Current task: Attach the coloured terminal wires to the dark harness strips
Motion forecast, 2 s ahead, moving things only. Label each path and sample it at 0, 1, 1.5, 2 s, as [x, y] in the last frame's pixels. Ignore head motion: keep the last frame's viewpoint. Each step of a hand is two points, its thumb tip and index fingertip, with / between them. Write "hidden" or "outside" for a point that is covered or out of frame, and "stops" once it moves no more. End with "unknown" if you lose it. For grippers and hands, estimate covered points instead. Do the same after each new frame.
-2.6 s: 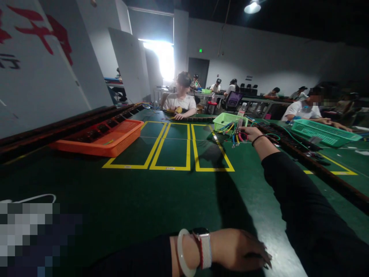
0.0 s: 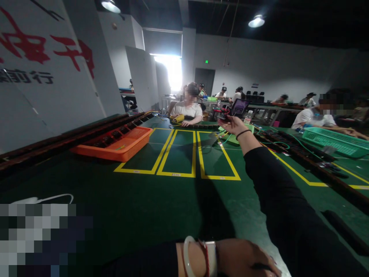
dark harness strip with coloured wires: [232, 119] [239, 136] [236, 136] [237, 138]
right hand: [228, 117]/[225, 115] [238, 139]/[231, 137] [235, 133]/[229, 135] [229, 137]/[227, 140]

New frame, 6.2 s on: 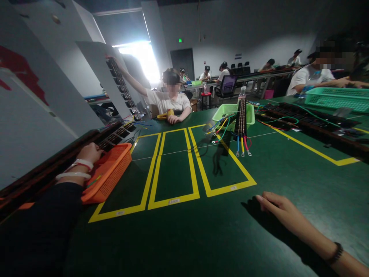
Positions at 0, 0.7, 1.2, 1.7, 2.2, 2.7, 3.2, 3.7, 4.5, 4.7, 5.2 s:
dark harness strip with coloured wires: [110, 141] [162, 183] [184, 237] [165, 240] [145, 242] stops
left hand: [111, 150]/[100, 153] [149, 188]/[148, 184] [183, 244]/[183, 232] unknown
right hand: [258, 199]/[264, 213] [270, 194]/[274, 208] [268, 210]/[261, 209] [260, 229]/[255, 225] [258, 224]/[255, 227] [255, 247]/[260, 248] [240, 242]/[229, 233] [248, 252]/[242, 238] [246, 220]/[238, 221] [246, 221]/[236, 220] [246, 228]/[238, 220]

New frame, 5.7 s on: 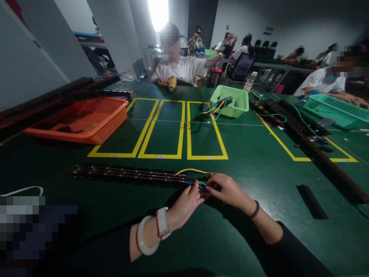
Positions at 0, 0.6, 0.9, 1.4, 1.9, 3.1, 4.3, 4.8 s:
left hand: [199, 183]/[206, 184] [198, 183]/[205, 185] [198, 182]/[206, 189] [198, 182]/[205, 185] [201, 183]/[209, 191] [203, 188]/[209, 192] [194, 179]/[202, 183] [198, 182]/[203, 182]
right hand: [208, 188]/[208, 187] [213, 186]/[207, 182] [214, 179]/[209, 178] [210, 195]/[205, 187] [212, 186]/[206, 185] [197, 184]/[202, 185] [203, 188]/[203, 187] [203, 172]/[202, 171]

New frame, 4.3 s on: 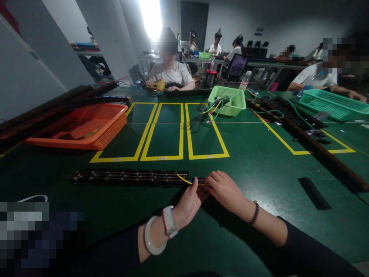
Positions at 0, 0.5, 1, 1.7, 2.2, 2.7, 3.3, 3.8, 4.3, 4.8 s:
left hand: [198, 177]/[205, 181] [201, 181]/[206, 180] [202, 180]/[206, 179] [202, 180]/[209, 181] [202, 180]/[208, 183] [203, 181]/[210, 182] [206, 184]/[213, 192] [207, 186]/[216, 193] [198, 180]/[206, 180] [196, 178]/[202, 179]
right hand: [206, 186]/[206, 185] [206, 170]/[205, 170] [207, 179]/[209, 176] [216, 180]/[211, 177] [212, 183]/[211, 180] [217, 189]/[209, 183] [211, 181]/[206, 176] [195, 184]/[197, 178] [198, 180]/[199, 181] [199, 188]/[193, 181]

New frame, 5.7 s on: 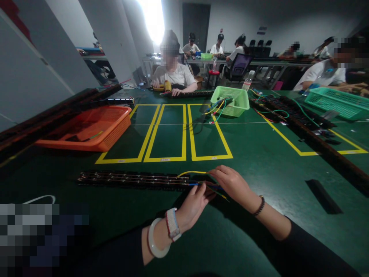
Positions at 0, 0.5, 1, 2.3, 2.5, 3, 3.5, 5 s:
left hand: [207, 183]/[209, 180] [206, 182]/[210, 183] [206, 182]/[210, 182] [206, 182]/[213, 190] [209, 185]/[213, 196] [211, 186]/[214, 196] [207, 183]/[215, 185] [202, 181]/[210, 182]
right hand: [215, 177]/[209, 176] [212, 181]/[211, 180] [217, 187]/[213, 185] [220, 187]/[213, 184] [216, 190]/[211, 190] [206, 183]/[200, 167] [201, 181]/[201, 181] [213, 190]/[209, 190]

